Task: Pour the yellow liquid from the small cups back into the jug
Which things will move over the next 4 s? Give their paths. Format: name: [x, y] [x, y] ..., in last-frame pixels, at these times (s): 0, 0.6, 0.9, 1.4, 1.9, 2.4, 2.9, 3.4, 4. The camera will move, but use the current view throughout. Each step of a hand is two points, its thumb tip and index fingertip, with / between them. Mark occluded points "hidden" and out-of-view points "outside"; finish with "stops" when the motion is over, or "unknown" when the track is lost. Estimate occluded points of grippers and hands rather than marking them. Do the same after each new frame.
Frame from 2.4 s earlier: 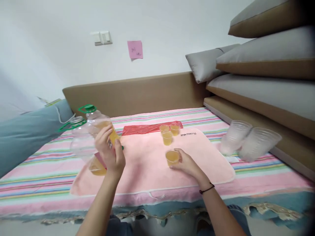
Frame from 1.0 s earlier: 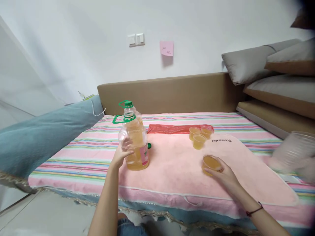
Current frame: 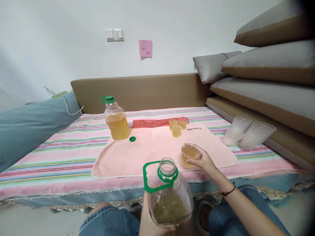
open clear plastic jug with green handle: [169, 198] [174, 208] [176, 214] [177, 215] stops
small clear plastic cup: [190, 156] [199, 186] [201, 188] [200, 189] [201, 190] [202, 191] [202, 189] [200, 188] [197, 186]
left hand: [174, 229]/[155, 189] [181, 235]/[157, 202] outside/[159, 203] outside/[159, 203] stops
right hand: [185, 159]/[185, 145] [192, 201]/[189, 168] [194, 205]/[191, 170] [194, 206]/[189, 170] [196, 208]/[189, 172] [199, 205]/[189, 173] [200, 204]/[188, 173] [199, 199]/[185, 174] [197, 197]/[180, 176]

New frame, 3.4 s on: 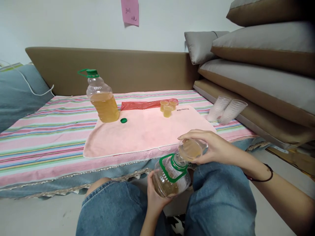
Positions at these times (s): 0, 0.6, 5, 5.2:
open clear plastic jug with green handle: [171, 176] [170, 176] hidden [140, 130]
right hand: [190, 158]/[179, 141] [189, 157]/[175, 143] [163, 113]/[169, 108] [162, 111]/[168, 108]

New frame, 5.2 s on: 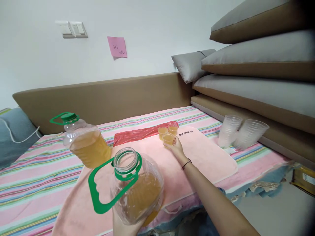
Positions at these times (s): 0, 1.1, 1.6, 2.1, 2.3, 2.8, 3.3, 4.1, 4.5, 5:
open clear plastic jug with green handle: [137, 187] hidden hidden hidden outside outside outside stops
small clear plastic cup: [169, 140] [177, 146] [193, 155] [228, 183] [245, 205] [252, 225] [247, 221] [243, 220] [243, 221] [241, 223]
right hand: [164, 143]/[170, 136] [171, 146]/[176, 136] [187, 158]/[190, 142] [220, 190]/[219, 160] [238, 218]/[231, 173] outside/[227, 189] outside/[223, 186] outside/[220, 186] outside/[221, 191] outside/[218, 193]

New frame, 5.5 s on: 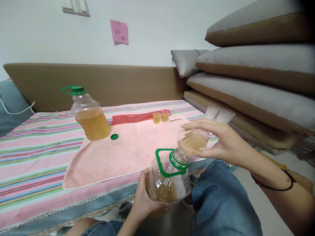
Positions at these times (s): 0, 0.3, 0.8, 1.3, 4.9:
open clear plastic jug with green handle: [169, 179] [169, 180] [169, 181] [171, 180] [140, 150]
small clear plastic cup: [193, 141] [191, 141] [189, 142] [200, 140] hidden
small clear plastic cup: [165, 116] [165, 116] [165, 116] [165, 116] [177, 112]
left hand: [170, 204]/[153, 170] [170, 206]/[154, 171] [171, 206]/[154, 171] [172, 202]/[158, 168] [144, 162]/[127, 147]
right hand: [194, 146]/[184, 130] [191, 146]/[182, 130] [190, 144]/[174, 138] [199, 141]/[181, 144] [175, 116]/[177, 105]

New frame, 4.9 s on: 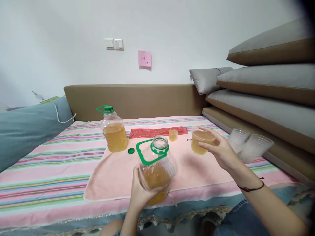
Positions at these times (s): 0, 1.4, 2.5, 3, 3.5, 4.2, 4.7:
small clear plastic cup: [201, 142] [175, 136] [172, 129] [172, 129] [172, 128] [169, 129] [162, 134]
right hand: [198, 143]/[199, 129] [166, 147]/[167, 123] [165, 143]/[164, 119] [167, 142]/[162, 119] [167, 140]/[162, 118] [162, 138]/[151, 120] [160, 130]/[142, 138]

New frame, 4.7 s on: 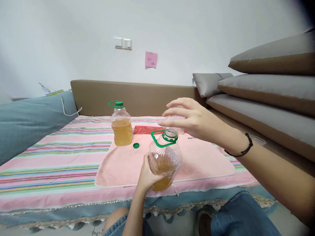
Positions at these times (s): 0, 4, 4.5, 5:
small clear plastic cup: hidden [179, 129] [175, 133] [181, 128]
right hand: [176, 119]/[160, 126] [190, 135]/[193, 141] [171, 132]/[175, 130] [177, 128]/[180, 123]

